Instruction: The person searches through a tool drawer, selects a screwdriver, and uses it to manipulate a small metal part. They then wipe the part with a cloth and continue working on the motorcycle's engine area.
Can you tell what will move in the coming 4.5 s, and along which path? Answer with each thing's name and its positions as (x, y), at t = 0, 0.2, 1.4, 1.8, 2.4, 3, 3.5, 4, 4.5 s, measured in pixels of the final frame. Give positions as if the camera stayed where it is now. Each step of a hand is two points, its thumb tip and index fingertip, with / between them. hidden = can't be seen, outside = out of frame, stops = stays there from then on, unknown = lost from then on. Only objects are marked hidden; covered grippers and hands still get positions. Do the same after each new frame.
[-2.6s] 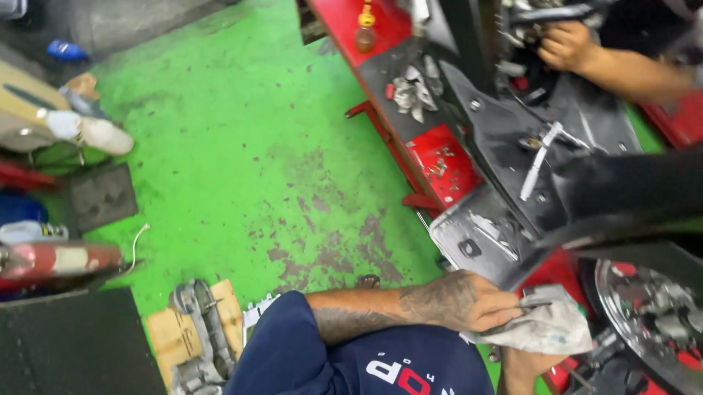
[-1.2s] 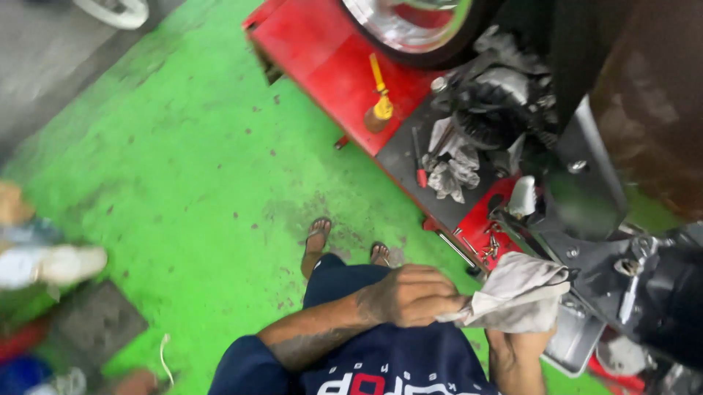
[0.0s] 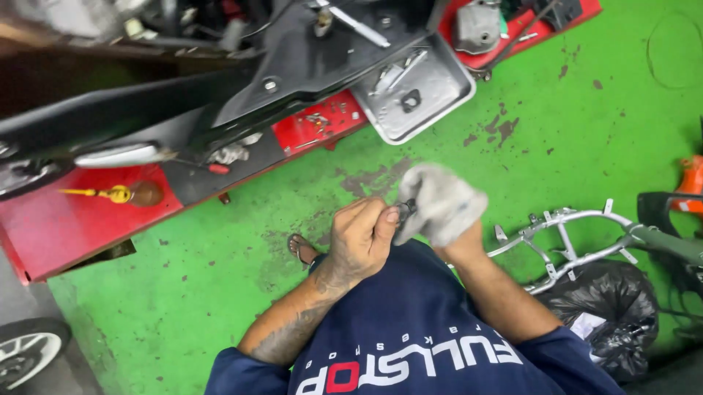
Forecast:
stained white cloth: (442, 204) (461, 202) (515, 114) (541, 105) (548, 109) (573, 72) (582, 52) (552, 84) (537, 94)
small ring-shaped gasket: (404, 211) (459, 189) (563, 48) (620, 29) (672, 9) (665, 27) (656, 10) outside (634, 29)
left hand: (393, 210)/(388, 228) (460, 183)/(444, 205) (571, 43)/(544, 77) (634, 23)/(605, 58) (690, 0)/(649, 36) (668, 25)/(632, 46) (669, 11)/(635, 41) outside/(641, 40) (640, 30)/(619, 54)
right hand: (450, 206)/(448, 187) (470, 204)/(469, 186) (519, 103)/(515, 86) (555, 92)/(551, 76) (563, 90)/(561, 74) (585, 64)/(582, 49) (590, 54)/(588, 39) (573, 73)/(571, 59) (575, 77)/(574, 63)

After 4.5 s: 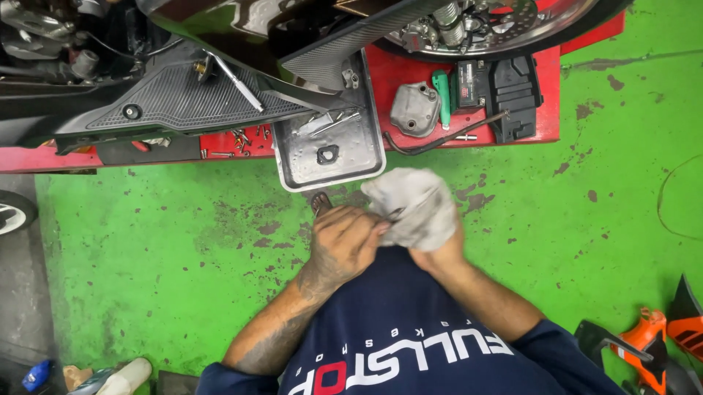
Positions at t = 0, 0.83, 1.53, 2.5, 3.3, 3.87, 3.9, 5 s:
stained white cloth: (414, 206) (571, 115) (534, 130) stops
small ring-shaped gasket: (393, 216) (310, 226) hidden hidden hidden hidden hidden hidden
small white sealant tube: (313, 125) (313, 125) (313, 125) hidden (344, 230) (358, 241) (358, 241) (336, 206)
left hand: (386, 223)/(378, 231) (305, 237)/(303, 221) (348, 212)/(344, 217) (309, 145)/(309, 143) (320, 233)/(316, 212) (339, 247)/(335, 226) (339, 247)/(335, 226) (327, 202)/(310, 193)
right hand: (454, 206)/(453, 193) (586, 113)/(587, 106) (452, 161)/(456, 148) (426, 177)/(423, 197) (348, 235)/(352, 236) (365, 245)/(372, 248) (365, 245)/(372, 248) (365, 206)/(364, 199)

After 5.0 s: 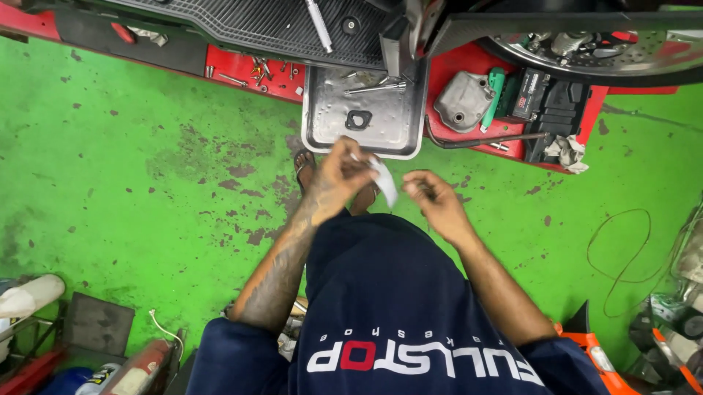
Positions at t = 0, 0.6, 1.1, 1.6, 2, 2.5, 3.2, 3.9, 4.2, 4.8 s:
small ring-shaped gasket: hidden (447, 188) (446, 179) (477, 212) (500, 228) (505, 226) (500, 224) (503, 235) stops
small white sealant tube: (383, 181) (338, 102) (347, 114) stops
left hand: (377, 174)/(360, 158) (338, 106)/(326, 68) (428, 191)/(403, 132) (459, 232)/(454, 167) (519, 295)/(531, 242) (529, 296)/(541, 247) (533, 297)/(535, 228) (530, 303)/(522, 230) (521, 297)/(509, 224) (512, 304)/(511, 228)
right hand: (408, 187)/(406, 179) (443, 192)/(444, 170) (466, 177)/(460, 153) (477, 232)/(495, 187) (496, 251)/(522, 217) (500, 248)/(531, 218) (516, 243)/(527, 211) (527, 251)/(514, 210) (527, 252)/(512, 211) (521, 253)/(511, 212)

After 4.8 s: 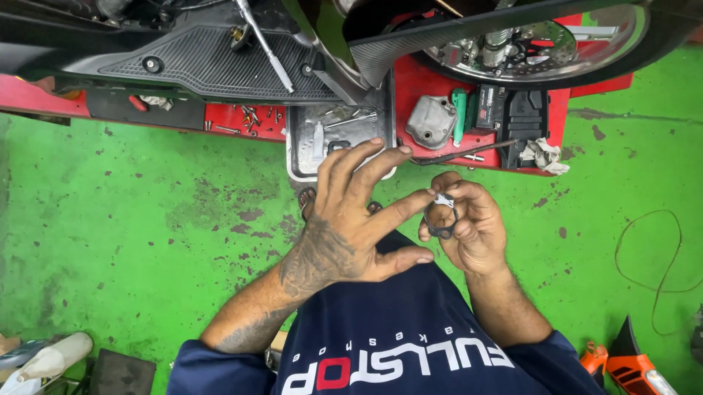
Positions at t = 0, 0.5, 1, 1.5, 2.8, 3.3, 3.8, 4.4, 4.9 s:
left hand: (433, 262)/(428, 198) (433, 268)/(433, 207) (431, 266)/(424, 207) (433, 268)/(431, 202) (452, 284)/(452, 215) (446, 287)/(450, 219) (437, 281)/(440, 210) (438, 296)/(440, 225) (436, 299)/(441, 228)
right hand: (462, 228)/(450, 194) (460, 226)/(449, 193) (460, 228)/(448, 193) (463, 228)/(452, 194) (438, 245)/(455, 195) (436, 243)/(455, 193) (432, 243)/(447, 189) (445, 248)/(437, 190) (453, 243)/(428, 194)

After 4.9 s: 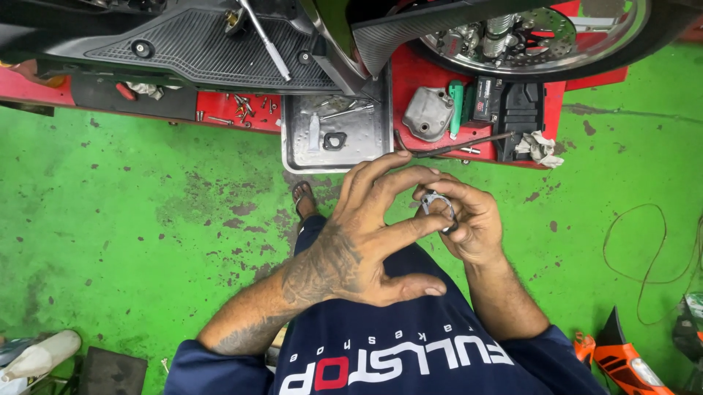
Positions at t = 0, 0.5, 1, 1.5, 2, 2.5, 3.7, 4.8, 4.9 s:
small ring-shaped gasket: (439, 211) (443, 210) (441, 208) (427, 193) (368, 146) (317, 121) (499, 117) (453, 182) (449, 188)
left hand: (445, 291)/(448, 220) (443, 292)/(453, 220) (447, 292)/(456, 219) (431, 268)/(438, 204) (347, 204)/(355, 150) (265, 165)/(280, 111) (532, 135)/(509, 77) (470, 257)/(452, 210) (463, 265)/(449, 221)
right hand: (457, 235)/(431, 186) (468, 231)/(431, 187) (474, 221)/(427, 189) (456, 192)/(407, 183) (389, 133)/(354, 144) (331, 133)/(315, 95) (524, 123)/(506, 95) (469, 200)/(473, 159) (465, 205)/(468, 164)

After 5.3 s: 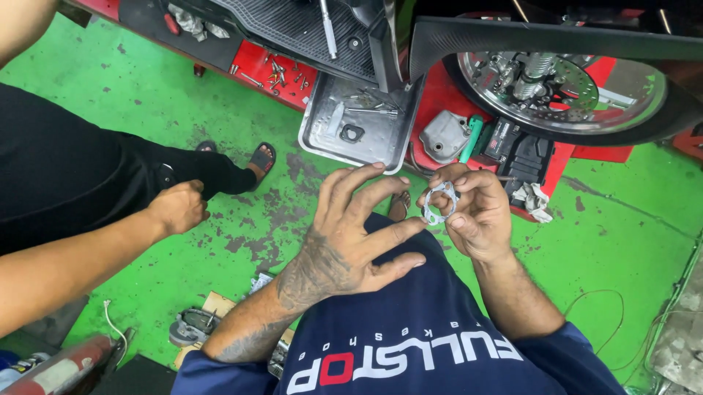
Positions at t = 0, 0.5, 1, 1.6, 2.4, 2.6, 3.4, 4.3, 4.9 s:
small ring-shaped gasket: (440, 203) (443, 197) (447, 207) (452, 196) (467, 189) (470, 188) (474, 183) (450, 188) (486, 168)
left hand: (428, 256)/(424, 223) (429, 263)/(425, 223) (452, 238)/(450, 186) (454, 235)/(452, 182) (470, 230)/(464, 181) (475, 229)/(470, 176) (481, 223)/(472, 175) (456, 188)/(466, 156) (439, 190)/(448, 162)
right hand: (454, 221)/(459, 189) (455, 218)/(464, 186) (461, 220)/(462, 190) (466, 212)/(468, 181) (480, 205)/(484, 174) (484, 205)/(487, 173) (490, 198)/(489, 170) (454, 202)/(457, 138) (494, 183)/(485, 143)

